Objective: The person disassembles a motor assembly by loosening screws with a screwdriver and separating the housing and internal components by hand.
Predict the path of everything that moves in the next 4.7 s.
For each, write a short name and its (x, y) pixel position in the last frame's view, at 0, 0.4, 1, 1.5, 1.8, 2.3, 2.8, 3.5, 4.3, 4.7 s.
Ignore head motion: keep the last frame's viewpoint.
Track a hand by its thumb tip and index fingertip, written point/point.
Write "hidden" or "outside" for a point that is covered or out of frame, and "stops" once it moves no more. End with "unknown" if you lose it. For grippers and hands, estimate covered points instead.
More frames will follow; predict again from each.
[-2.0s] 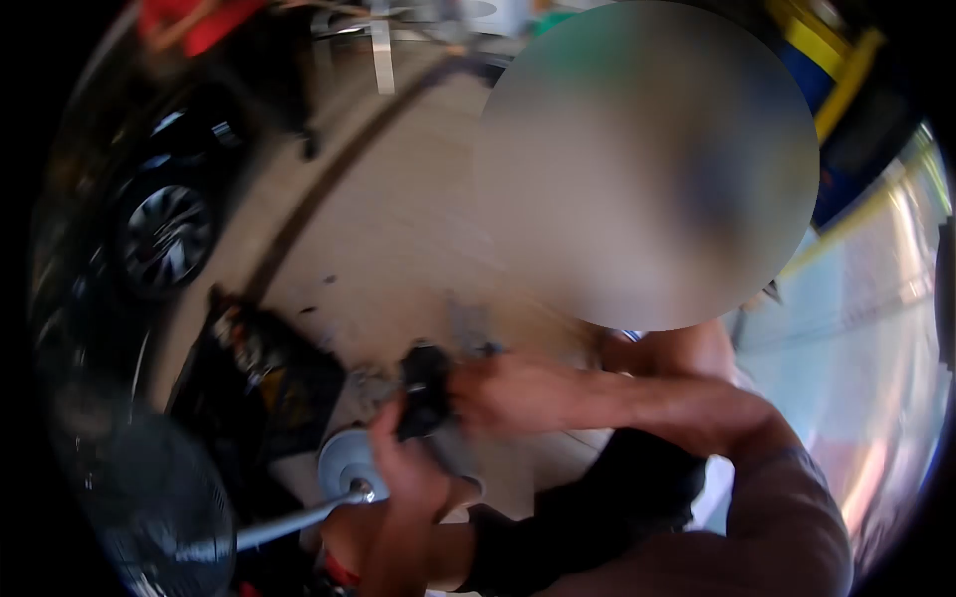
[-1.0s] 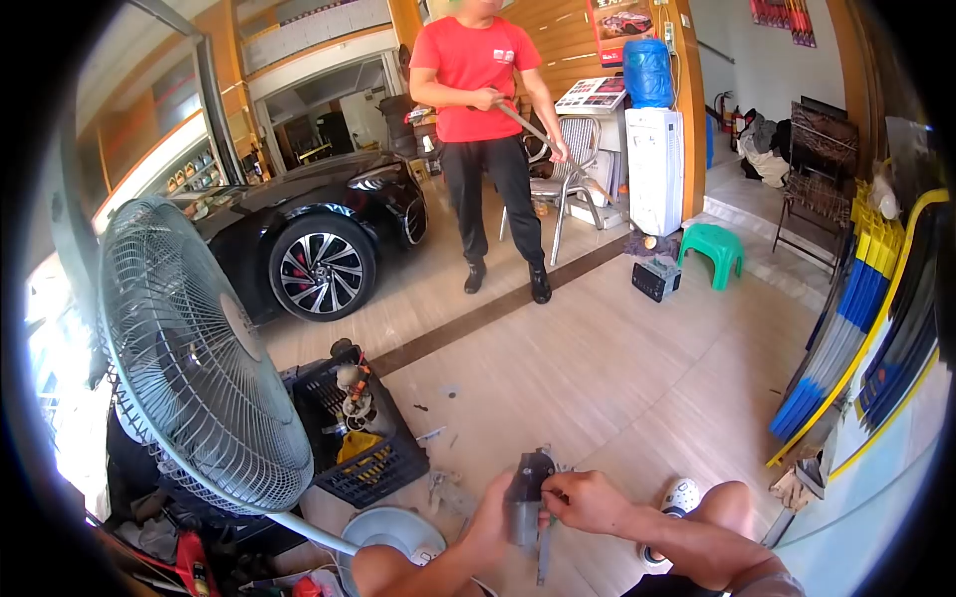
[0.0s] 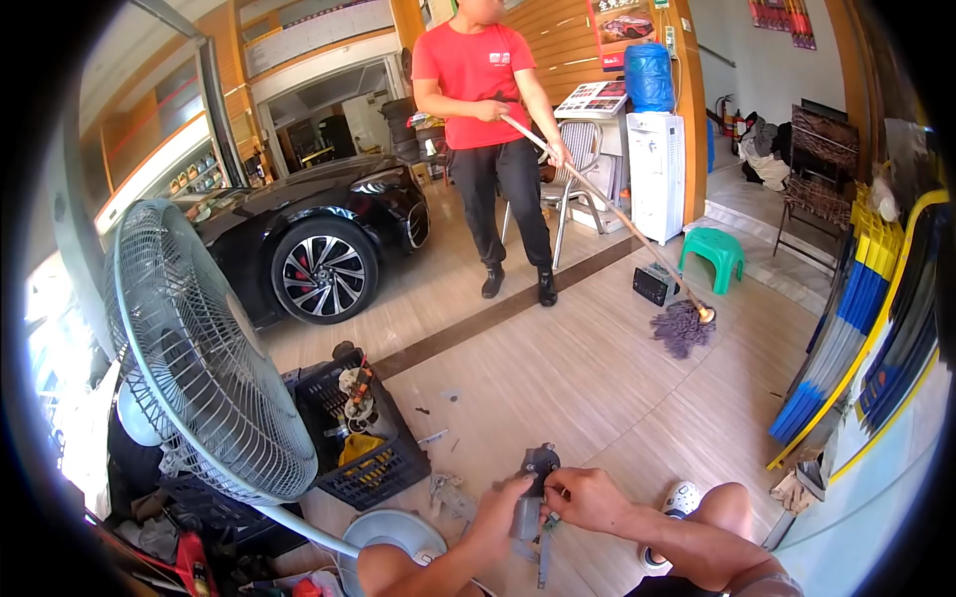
black and grey gear motor assembly: (532, 488) (533, 486) (509, 468) (504, 467) (504, 466) (504, 469) (505, 471) (503, 475) (514, 490) (443, 469)
left hand: (525, 479)/(542, 484) (529, 480)/(539, 482) (513, 488)/(518, 455) (509, 484)/(511, 452) (507, 484)/(508, 448) (506, 486)/(514, 457) (500, 483)/(515, 467) (507, 489)/(511, 460) (524, 504)/(527, 481) (452, 479)/(453, 465)
right hand: (551, 492)/(550, 487) (550, 493)/(552, 489) (536, 474)/(537, 468) (534, 470)/(529, 462) (535, 472)/(531, 461) (535, 474)/(529, 462) (534, 476)/(529, 465) (529, 479)/(530, 472) (542, 492)/(543, 489) (468, 467)/(471, 464)

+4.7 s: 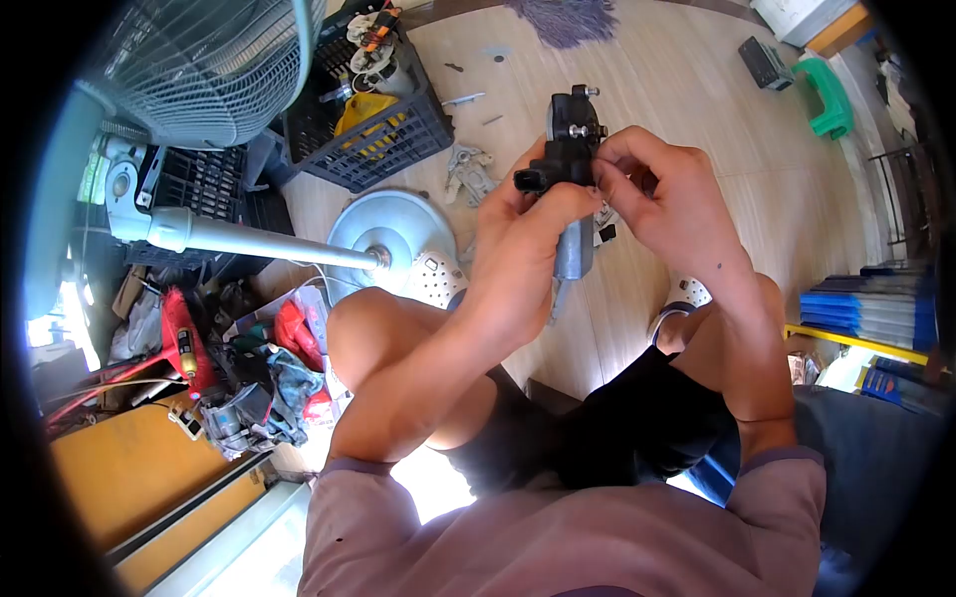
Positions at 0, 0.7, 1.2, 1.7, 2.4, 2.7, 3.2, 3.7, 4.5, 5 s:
black and grey gear motor assembly: (571, 167) (600, 175) (650, 173) (680, 187) (682, 191) (684, 192) (687, 203) (683, 194) (665, 199) (669, 195)
small metal screw: hidden (628, 184) (668, 186) (697, 203) (700, 214) (702, 216) (704, 215) (699, 213) (698, 220) hidden
left hand: (591, 195)/(589, 162) (598, 186)/(610, 171) (642, 180)/(655, 175) (678, 207)/(687, 173) (684, 210)/(679, 167) (682, 203)/(686, 188) (678, 193)/(691, 195) (689, 208)/(686, 183) (679, 231)/(666, 185) (684, 226)/(672, 171)
right hand: (606, 173)/(609, 169) (642, 200)/(642, 179) (678, 207)/(681, 188) (711, 221)/(713, 200) (713, 230)/(718, 210) (713, 232)/(714, 212) (712, 232)/(719, 213) (711, 231)/(714, 212) (705, 235)/(710, 218) (703, 228)/(701, 214)

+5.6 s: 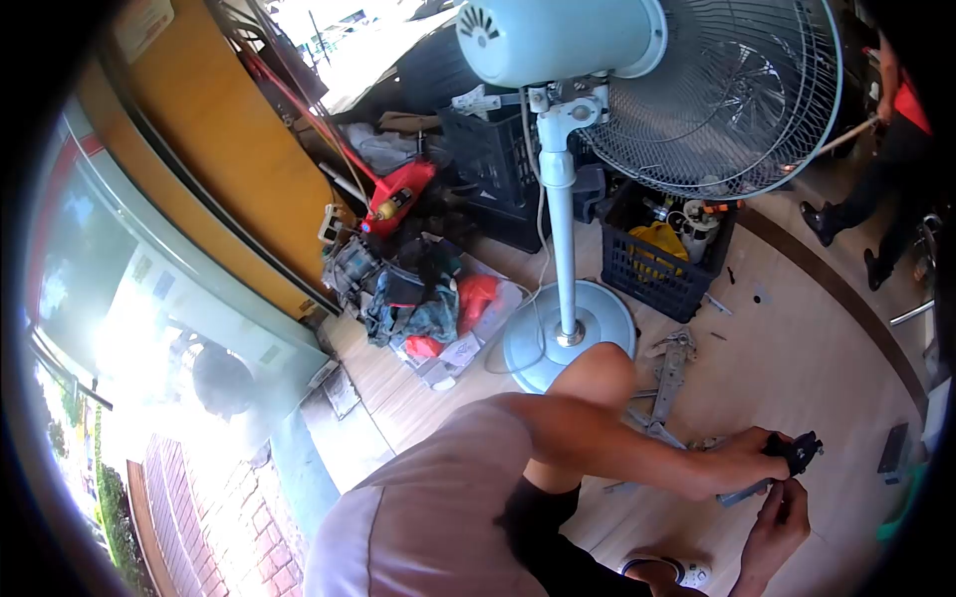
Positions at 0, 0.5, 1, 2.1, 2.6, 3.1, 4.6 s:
black and grey gear motor assembly: (784, 460) (782, 458) (786, 460) (790, 385) (811, 377) (824, 353) (815, 361)
red-handled screwdriver: hidden hidden hidden hidden hidden (822, 472) (782, 459)
left hand: (785, 470)/(794, 454) (786, 470)/(796, 457) (789, 462)/(790, 465) (791, 358)/(799, 382) (810, 347)/(814, 364) (814, 320)/(828, 342) (800, 319)/(829, 354)
right hand: (783, 486)/(784, 483) (785, 483)/(787, 476) (781, 491)/(786, 478) (771, 494)/(767, 518) unknown

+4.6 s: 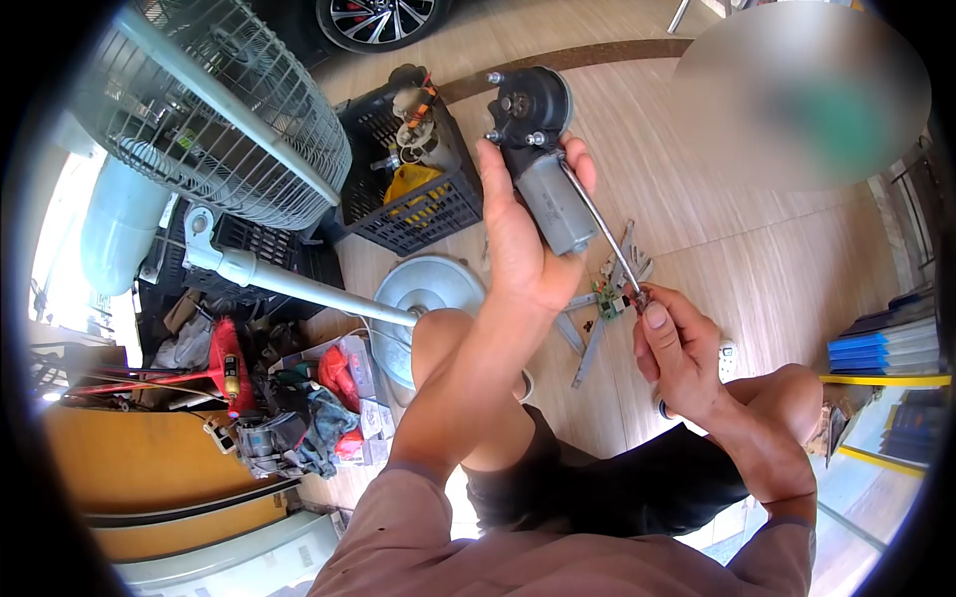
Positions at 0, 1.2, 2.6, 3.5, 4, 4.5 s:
red-handled screwdriver: (621, 261) (615, 255) (632, 247) (633, 234) (632, 250) (629, 249)
right hand: (652, 312)/(629, 297) (648, 308)/(617, 296) (654, 295)/(645, 276) (645, 272)/(644, 249) (661, 255)/(629, 274) (653, 268)/(629, 271)

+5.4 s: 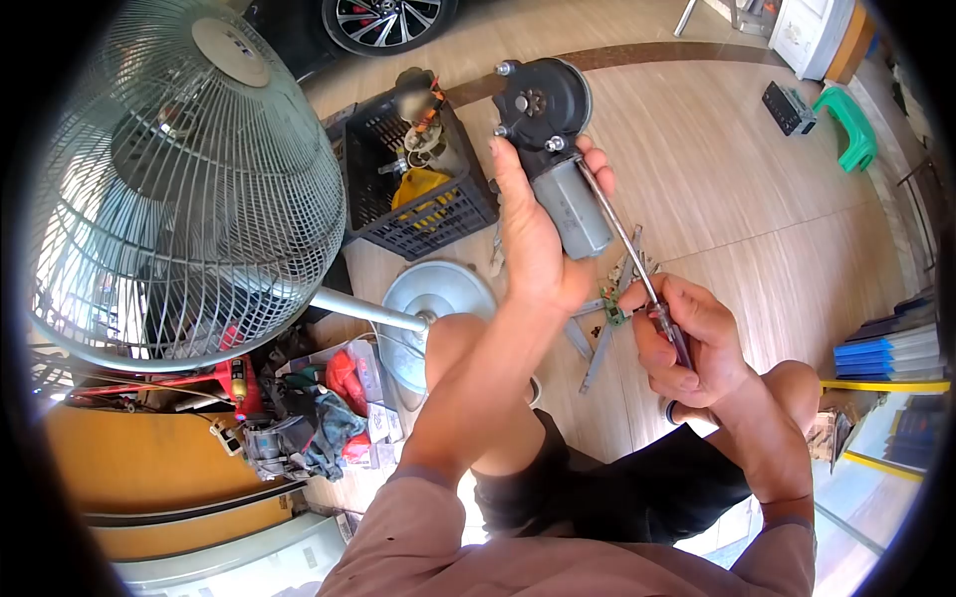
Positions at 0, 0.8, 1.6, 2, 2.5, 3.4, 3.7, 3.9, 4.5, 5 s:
red-handled screwdriver: (639, 269) (646, 258) (658, 243) (650, 259) (639, 247) (643, 265) (643, 250) (648, 260) stops
left hand: (489, 143)/(567, 132) (497, 144)/(566, 138) (511, 146)/(576, 143) (497, 144)/(566, 135) (487, 151)/(556, 137) (494, 154)/(558, 142) (495, 152)/(562, 142) (491, 153)/(558, 140) (501, 156)/(568, 148) (504, 156)/(570, 148)
right hand: (679, 279)/(628, 301) (683, 273)/(645, 279) (668, 274)/(677, 250) (687, 269)/(653, 263) (661, 289)/(653, 258) (668, 293)/(644, 299) (659, 284)/(653, 269) (692, 273)/(659, 275) (677, 276)/(646, 286) (674, 277)/(647, 285)

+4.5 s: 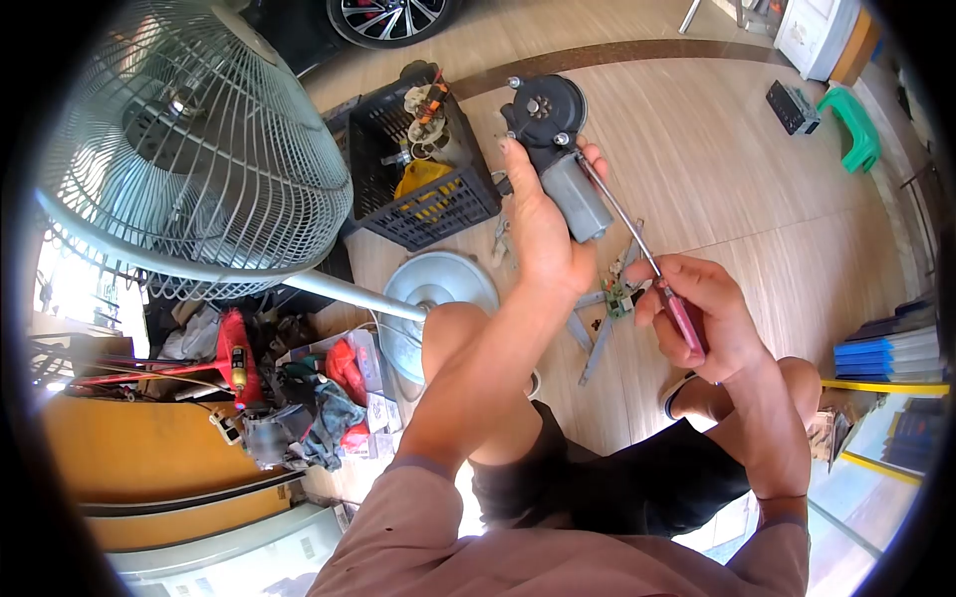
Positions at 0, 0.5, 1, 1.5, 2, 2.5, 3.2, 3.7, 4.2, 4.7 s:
black and grey gear motor assembly: (556, 154) (556, 156) (554, 153) (559, 157) (561, 162) (560, 163) (567, 169) (567, 168) (604, 195) (608, 213)
red-handled screwdriver: (644, 249) (645, 253) (647, 247) (648, 244) (652, 240) (645, 245) (649, 243) (639, 256) (664, 285) (662, 301)
left hand: (502, 143)/(568, 136) (505, 143)/(571, 136) (503, 142)/(564, 133) (506, 145)/(563, 135) (513, 149)/(570, 140) (512, 149)/(566, 141) (521, 150)/(575, 145) (519, 150)/(571, 145) (563, 171)/(615, 177) (566, 186)/(620, 199)
right hand: (675, 263)/(645, 272) (672, 264)/(645, 272) (681, 269)/(657, 251) (669, 278)/(665, 253) (666, 276)/(671, 255) (664, 274)/(655, 261) (660, 277)/(663, 260) (651, 292)/(646, 262) (661, 277)/(646, 292) (650, 295)/(662, 304)

